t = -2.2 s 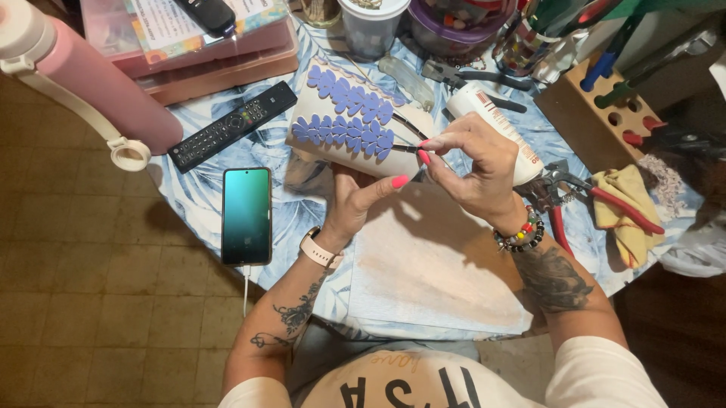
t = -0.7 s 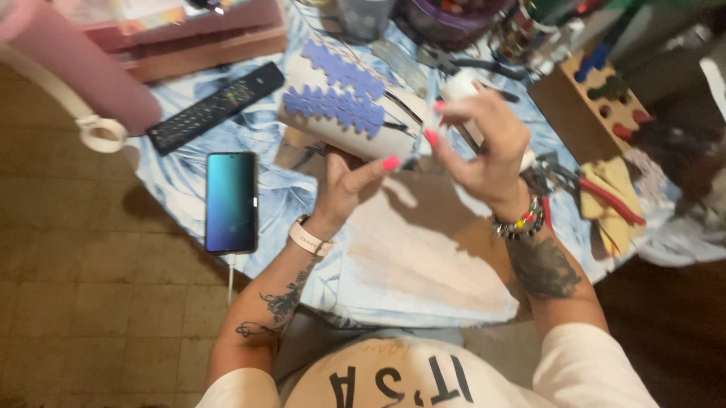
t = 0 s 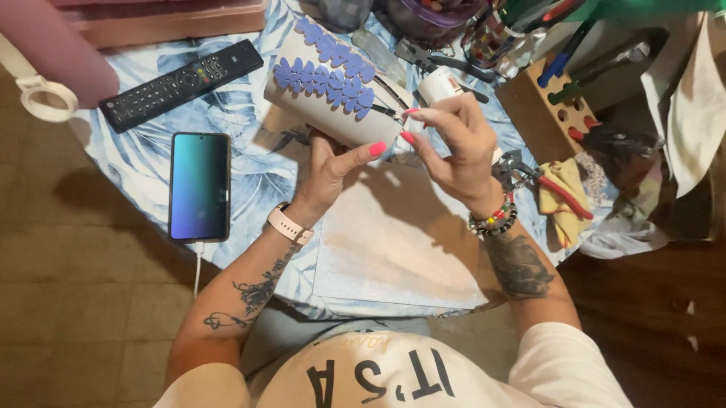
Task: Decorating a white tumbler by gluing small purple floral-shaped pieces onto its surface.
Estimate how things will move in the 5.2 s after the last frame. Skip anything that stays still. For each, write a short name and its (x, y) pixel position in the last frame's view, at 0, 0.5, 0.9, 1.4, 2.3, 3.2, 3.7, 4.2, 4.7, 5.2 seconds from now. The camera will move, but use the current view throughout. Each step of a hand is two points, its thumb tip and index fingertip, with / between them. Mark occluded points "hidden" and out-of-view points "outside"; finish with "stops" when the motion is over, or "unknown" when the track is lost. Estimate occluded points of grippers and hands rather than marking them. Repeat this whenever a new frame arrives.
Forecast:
white glue bottle: (447, 96) (447, 96) (447, 96) (598, 10) (547, 63) (531, 66) (529, 72) (533, 75) stops
left hand: (375, 152)/(363, 112) (369, 151)/(356, 115) (376, 145)/(360, 110) (386, 149)/(374, 111) (382, 143)/(371, 108) (380, 142)/(357, 97) (381, 140)/(354, 94) (379, 141)/(350, 91) (380, 140)/(352, 93) (380, 140)/(357, 94)
right hand: (409, 130)/(416, 114) (403, 134)/(406, 122) (459, 144)/(488, 124) (544, 88)/(541, 54) (505, 113)/(573, 46) (494, 115)/(554, 48) (498, 116)/(551, 59) (501, 118)/(568, 54) stops

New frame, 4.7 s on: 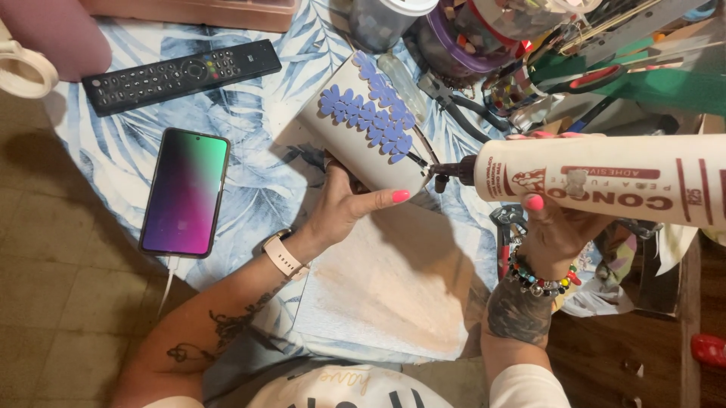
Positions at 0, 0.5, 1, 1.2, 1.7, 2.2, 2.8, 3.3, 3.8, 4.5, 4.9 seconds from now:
white glue bottle: (601, 178) (601, 175) (617, 174) (650, 151) (479, 143) stops
left hand: (405, 193)/(380, 132) (406, 193)/(386, 135) (408, 195)/(393, 145) (407, 194)/(385, 139) (410, 195)/(401, 163) (409, 190)/(393, 146) (405, 186)/(391, 144) (407, 188)/(387, 145) (412, 194)/(399, 154) stops
right hand: (536, 195)/(634, 155) (535, 195)/(631, 153) (569, 197)/(607, 137) (580, 169)/(583, 163) (491, 176)/(506, 152) (430, 177)/(433, 173) (431, 172)/(437, 170) (431, 174)/(436, 172) (433, 174)/(435, 172) (441, 168)/(443, 167) (451, 170)/(452, 167)

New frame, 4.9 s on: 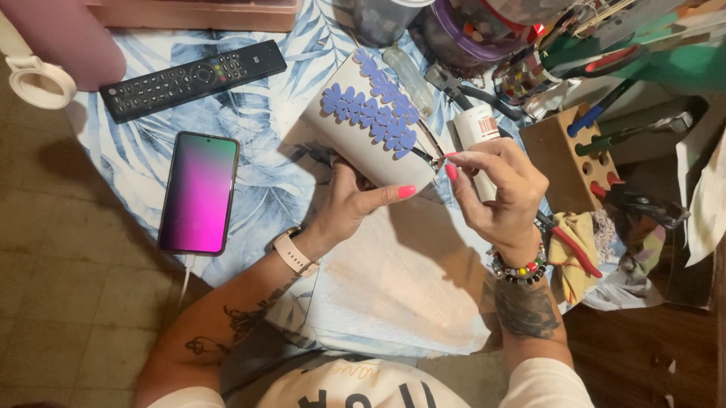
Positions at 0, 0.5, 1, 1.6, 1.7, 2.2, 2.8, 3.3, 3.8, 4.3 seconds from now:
white tumbler with purple flowers: (370, 121) (370, 122) (370, 122) (370, 122) (370, 122) (370, 123) (371, 124) (372, 122) (373, 123) (384, 126)
left hand: (407, 188)/(399, 149) (411, 188)/(404, 148) (411, 190)/(404, 153) (408, 188)/(400, 151) (408, 189)/(401, 151) (411, 195)/(406, 165) (412, 188)/(404, 154) (416, 201)/(404, 165) (416, 204)/(406, 167) (419, 209)/(404, 168)
right hand: (452, 162)/(452, 159) (438, 166)/(445, 161) (440, 162)/(445, 159) (438, 163)/(445, 161) (438, 163)/(447, 161) (438, 163)/(447, 161) (438, 165)/(447, 163) (448, 171)/(449, 170) (449, 171)/(449, 171) (472, 174)/(471, 169)

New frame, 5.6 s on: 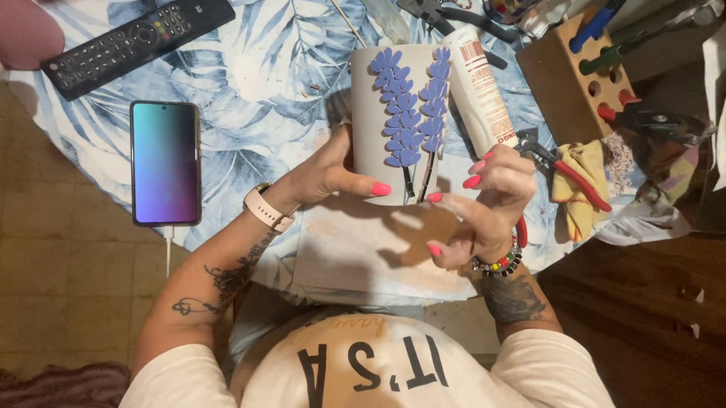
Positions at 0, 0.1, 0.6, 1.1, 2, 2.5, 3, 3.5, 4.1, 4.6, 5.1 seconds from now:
white tumbler with purple flowers: (398, 122) (398, 124) (396, 123) (405, 129) (403, 132) (406, 136) (406, 138) (403, 136) (389, 141) (399, 148) (399, 142)
left hand: (401, 197)/(402, 123) (400, 199)/(401, 130) (397, 194)/(396, 122) (403, 203)/(406, 129) (402, 201)/(406, 134) (405, 209)/(407, 140) (406, 208)/(407, 139) (411, 209)/(407, 140) (396, 214)/(388, 134) (388, 217)/(390, 146) (385, 209)/(390, 139)
right hand: (425, 242)/(440, 199) (427, 256)/(436, 208) (418, 263)/(433, 210) (421, 252)/(431, 195) (446, 245)/(456, 185) (429, 250)/(429, 183) (424, 248)/(423, 186) (453, 238)/(446, 180) (510, 204)/(482, 159) (499, 212)/(472, 166) (456, 234)/(460, 171)

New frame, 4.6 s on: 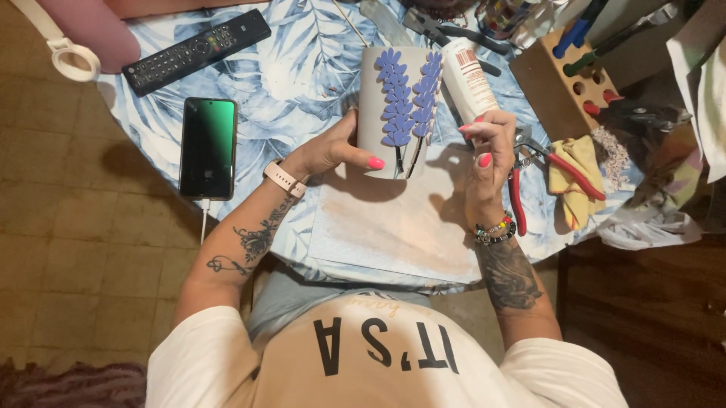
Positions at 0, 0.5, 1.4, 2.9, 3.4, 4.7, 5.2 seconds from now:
right hand: (484, 163)/(463, 133) (449, 190)/(453, 139) (407, 223)/(402, 167) (423, 224)/(425, 160) (419, 213)/(419, 164) (416, 215)/(419, 160) (471, 179)/(465, 144)

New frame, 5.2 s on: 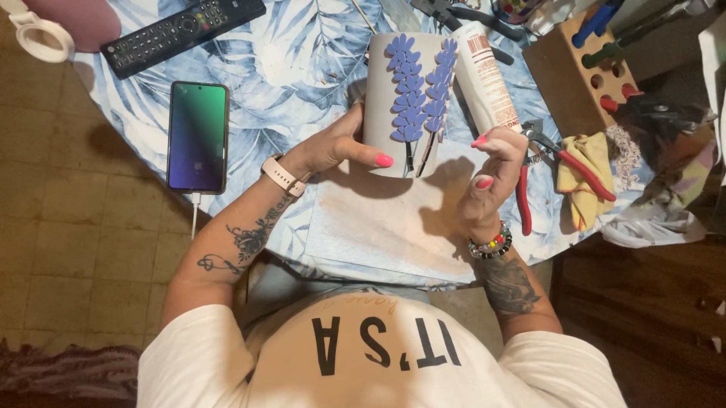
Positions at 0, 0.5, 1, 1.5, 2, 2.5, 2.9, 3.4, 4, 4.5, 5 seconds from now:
white tumbler with purple flowers: (408, 104) (409, 106) (397, 95) (313, 41) (300, 37) (293, 34) (294, 34) (294, 37) (299, 31) stops
left hand: (401, 166)/(405, 105) (395, 167)/(405, 105) (374, 164)/(400, 96) (298, 101)/(320, 63) (278, 80)/(288, 44) (275, 71)/(283, 44) (279, 70)/(285, 45) (272, 62)/(265, 45) (307, 151)/(299, 99) (347, 182)/(358, 165) (341, 189)/(348, 165)
right hand: (485, 187)/(478, 147) (491, 180)/(477, 136) (448, 101)/(478, 10) outside/(359, 38) outside/(320, 33) outside/(312, 32) outside/(317, 35) outside/(331, 35) (475, 60)/(475, 70) (378, 95)/(371, 93) (357, 78)/(356, 87)

